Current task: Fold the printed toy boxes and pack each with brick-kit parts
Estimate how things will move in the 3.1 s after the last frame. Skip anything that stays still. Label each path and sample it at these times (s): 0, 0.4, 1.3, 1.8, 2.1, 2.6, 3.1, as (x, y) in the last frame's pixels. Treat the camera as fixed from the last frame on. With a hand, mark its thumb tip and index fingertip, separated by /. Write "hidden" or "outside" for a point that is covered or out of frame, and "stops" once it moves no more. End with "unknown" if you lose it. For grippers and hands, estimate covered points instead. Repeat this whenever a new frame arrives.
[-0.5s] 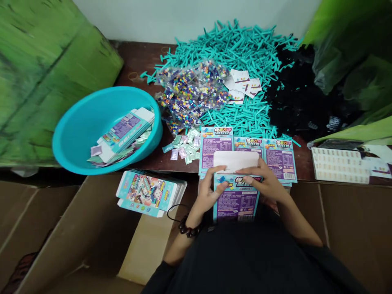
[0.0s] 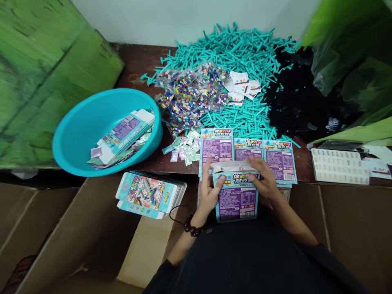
small sachet: hidden hidden (186, 160) (175, 162) hidden hidden hidden
left hand: (224, 177)/(210, 161) (222, 177)/(223, 173) (192, 159)/(189, 155) (181, 159)/(180, 160) (221, 168)/(220, 167) (232, 176)/(221, 163) (229, 171)/(232, 166)
right hand: (248, 175)/(244, 160) (246, 176)/(245, 174) (245, 165)/(240, 165) (248, 161)/(245, 165) (249, 154)/(247, 164) (249, 156)/(245, 164) (246, 173)/(242, 167)

